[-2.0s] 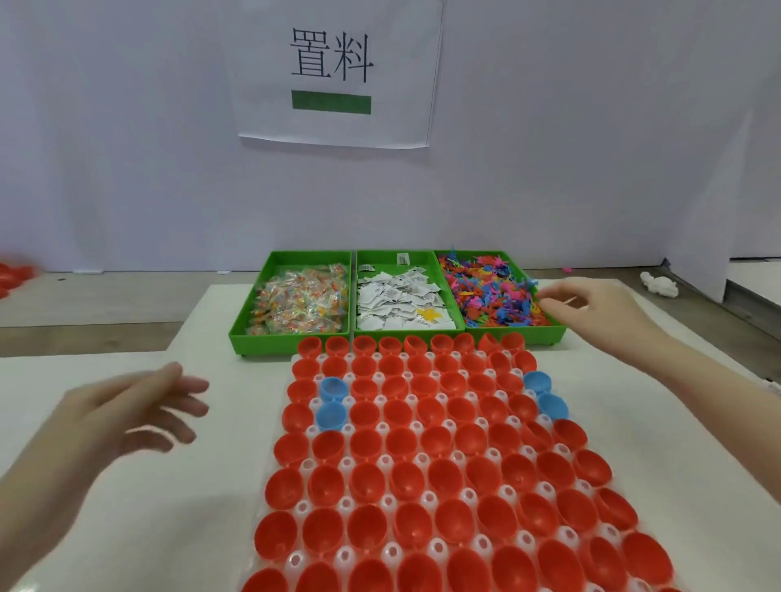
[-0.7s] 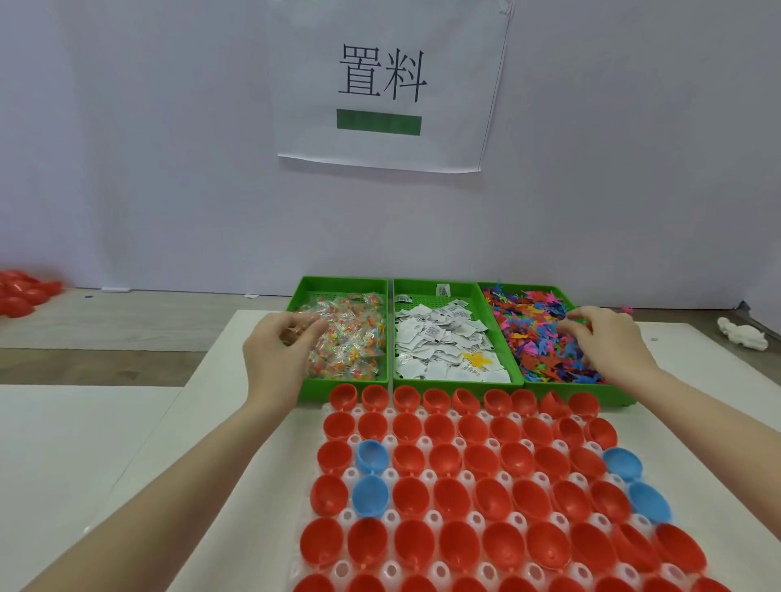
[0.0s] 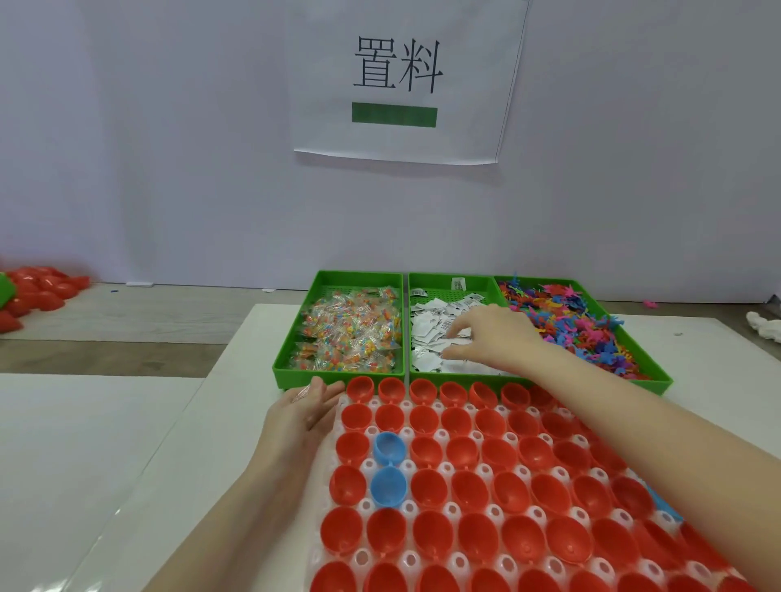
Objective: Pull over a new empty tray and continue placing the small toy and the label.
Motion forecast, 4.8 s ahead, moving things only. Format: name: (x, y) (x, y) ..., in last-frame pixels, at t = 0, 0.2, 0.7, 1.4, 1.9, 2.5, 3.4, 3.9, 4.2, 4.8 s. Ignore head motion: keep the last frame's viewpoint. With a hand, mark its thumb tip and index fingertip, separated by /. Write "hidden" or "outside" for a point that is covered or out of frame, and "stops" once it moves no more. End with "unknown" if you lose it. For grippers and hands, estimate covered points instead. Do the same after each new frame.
small orange plastic toy: hidden hidden hidden hidden (373, 320) (370, 366) (348, 315) (347, 327) (355, 354) (367, 394)
white paper label: hidden hidden hidden (383, 338) (356, 345) (360, 364) (360, 309) (357, 353) (356, 375) (366, 389)
clear candy packet: (305, 392) (301, 398) hidden hidden (363, 358) hidden hidden hidden hidden hidden
left hand: (324, 373)/(335, 384) (326, 377)/(339, 393) (323, 334)/(333, 342) (373, 308)/(396, 322) (362, 349)/(368, 344) (354, 370)/(380, 371) (349, 335)/(378, 325) (343, 332)/(358, 327) (337, 362)/(350, 361) (362, 398)/(355, 382)
right hand: (436, 344)/(439, 328) (431, 342)/(428, 331) (461, 304)/(464, 315) (386, 327)/(392, 346) (370, 309)/(365, 306) (350, 345)/(338, 333) (340, 338)/(357, 308) (321, 339)/(315, 307) (329, 373)/(329, 360) (352, 379)/(347, 378)

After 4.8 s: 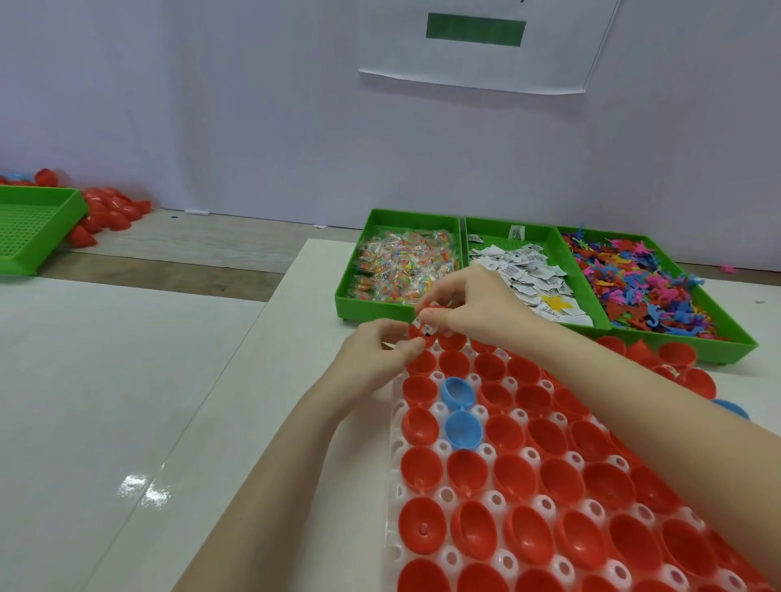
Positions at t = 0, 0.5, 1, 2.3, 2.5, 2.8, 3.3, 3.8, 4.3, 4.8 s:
small dark blue plastic toy: hidden hidden hidden hidden hidden hidden hidden (528, 288) (539, 278) (545, 291)
clear candy packet: hidden hidden hidden hidden hidden hidden (383, 265) (415, 262) (427, 275) (425, 282)
left hand: (425, 332)/(415, 317) (425, 338)/(433, 320) (423, 339)/(429, 326) (390, 278)/(369, 285) (385, 278)/(367, 277) (369, 251)/(361, 259) (372, 248)/(388, 258) (421, 249)/(430, 257) (444, 264)/(434, 264) (439, 270)/(434, 282)
right hand: (416, 312)/(411, 311) (424, 327)/(406, 328) (413, 323)/(392, 310) (651, 293)/(661, 305) (660, 293)/(674, 303) (643, 306)/(665, 282) (639, 272)/(612, 257) (516, 298)/(533, 308) (512, 279)/(520, 293) (526, 293)/(539, 305)

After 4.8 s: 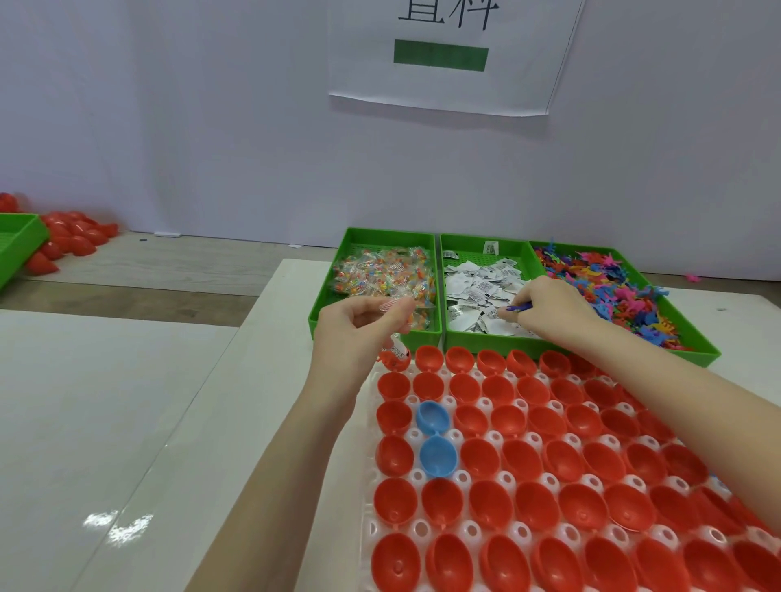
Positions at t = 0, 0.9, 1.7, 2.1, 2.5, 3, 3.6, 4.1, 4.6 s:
small dark blue plastic toy: (519, 306) hidden (501, 324) (509, 300) (518, 320) (530, 268) (547, 261) (488, 271) (468, 272)
white paper label: hidden hidden hidden hidden hidden (518, 293) (522, 281) (462, 301) (426, 292)
left hand: (410, 292)/(406, 304) (408, 293)/(405, 310) (407, 297)/(403, 309) (407, 298)/(404, 311) (406, 299)/(403, 311) (425, 297)/(420, 306) (434, 298)/(431, 311) (446, 281)/(470, 296) (434, 289)/(431, 286)
right hand: (500, 308)/(513, 320) (474, 328)/(485, 323) (498, 331)/(498, 332) (515, 306)/(503, 301) (514, 333)/(513, 336) (491, 276)/(506, 283) (494, 257)/(521, 276) (438, 265)/(456, 283) (473, 271)/(467, 265)

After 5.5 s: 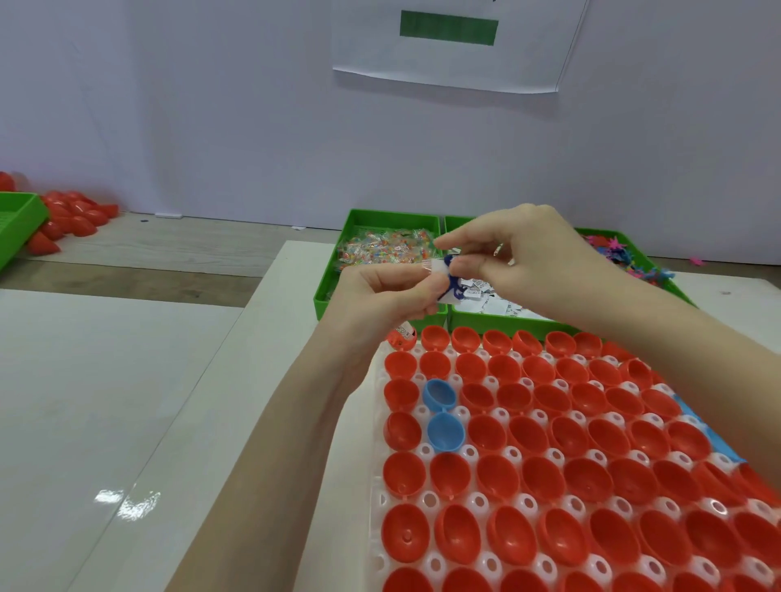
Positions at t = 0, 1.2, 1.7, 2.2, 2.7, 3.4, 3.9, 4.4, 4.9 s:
small dark blue plastic toy: (453, 278) (442, 329) (426, 338) (433, 338) stops
white paper label: (444, 282) (433, 329) stops
clear candy packet: hidden hidden hidden hidden hidden hidden (362, 275) (368, 261) (368, 255)
left hand: (451, 280)/(461, 275) (446, 339)/(425, 318) (442, 338)/(434, 324) (439, 335)/(438, 317) (320, 265)/(331, 245) (376, 276)/(349, 277) (369, 266)/(360, 262) (372, 253)/(362, 249) (362, 235)/(365, 240)
right hand: (444, 259)/(425, 245) (435, 315)/(436, 313) (430, 323)/(429, 324) (450, 343)/(430, 314) (608, 253)/(609, 251) (643, 289)/(651, 288) (633, 263)/(611, 272) (482, 307)/(511, 301) (525, 266)/(538, 286)

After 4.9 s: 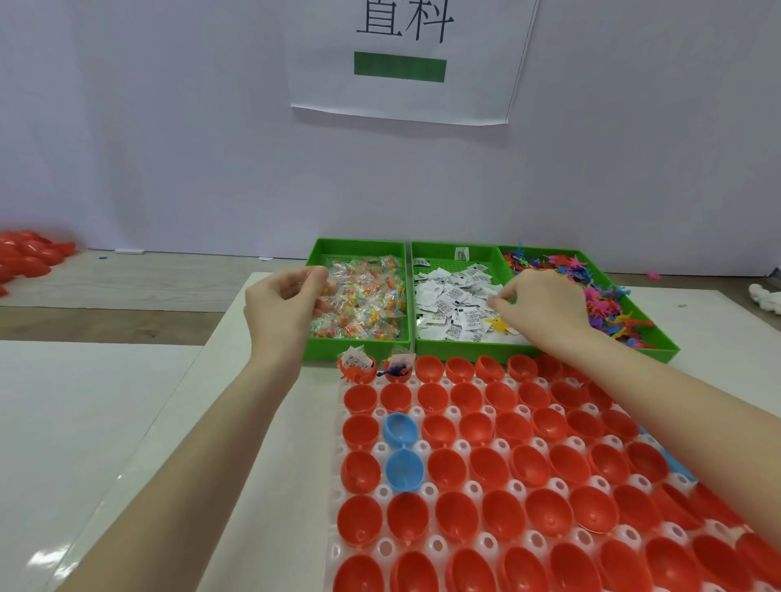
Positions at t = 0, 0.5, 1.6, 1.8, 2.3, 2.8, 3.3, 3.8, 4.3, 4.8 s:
small light blue plastic toy: hidden (478, 273) (462, 265) (464, 284) (447, 294) (436, 332) (435, 367) stops
white paper label: (494, 302) (421, 289) (444, 292) (449, 293) (435, 288) (426, 332) (429, 341) (431, 350) (434, 359) (434, 359)
clear candy packet: (327, 287) (423, 320) (441, 314) (452, 317) hidden hidden hidden hidden (426, 365) (426, 365)
left hand: (320, 268)/(324, 272) (411, 302)/(440, 289) (450, 277)/(471, 261) (460, 280)/(485, 252) (450, 292)/(450, 259) (449, 343)/(420, 303) (453, 371)/(432, 321) (454, 372)/(428, 336) (356, 273)/(349, 277) (345, 307)/(335, 293)
right hand: (487, 290)/(501, 309) (411, 273)/(406, 287) (480, 257)/(463, 256) (478, 257)/(462, 275) (442, 273)/(452, 254) (435, 319)/(430, 324) (435, 353)/(424, 355) (431, 368)/(413, 345) (562, 322)/(577, 304) (594, 297)/(605, 300)

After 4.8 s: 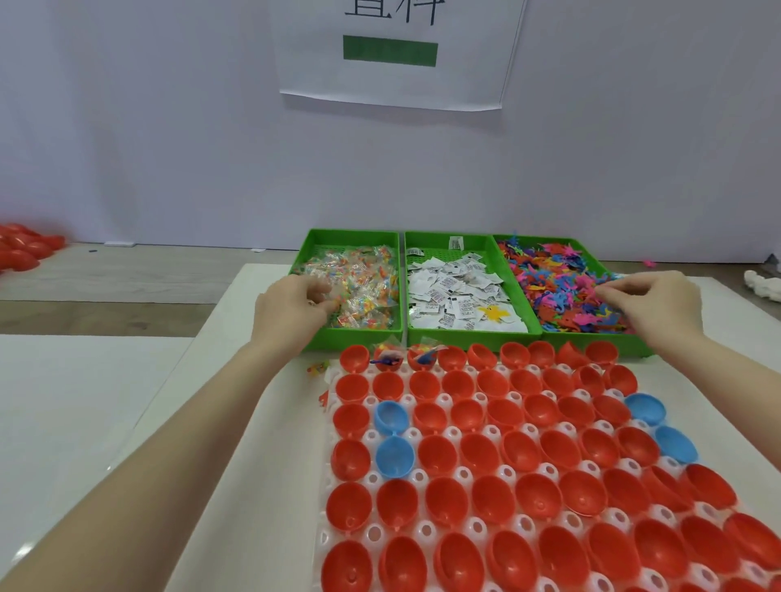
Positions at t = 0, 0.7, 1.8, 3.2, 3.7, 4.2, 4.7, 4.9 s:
small purple plastic toy: hidden hidden hidden (455, 282) (461, 315) (458, 339) (446, 347) (458, 349)
white paper label: hidden hidden (398, 273) (447, 283) (456, 326) hidden hidden hidden
clear candy packet: hidden (317, 273) (393, 275) hidden hidden hidden hidden hidden
left hand: (337, 297)/(327, 283) (316, 264)/(311, 253) (407, 281)/(404, 263) (464, 295)/(470, 263) (459, 314)/(446, 275) (472, 352)/(453, 303) (468, 352)/(449, 321) (477, 357)/(459, 311)
right hand: (588, 284)/(599, 288) (476, 281)/(473, 283) (410, 275)/(390, 265) (450, 270)/(430, 255) (452, 309)/(443, 306) (457, 338)/(450, 336) (451, 344)/(445, 341) (453, 353)/(440, 337)

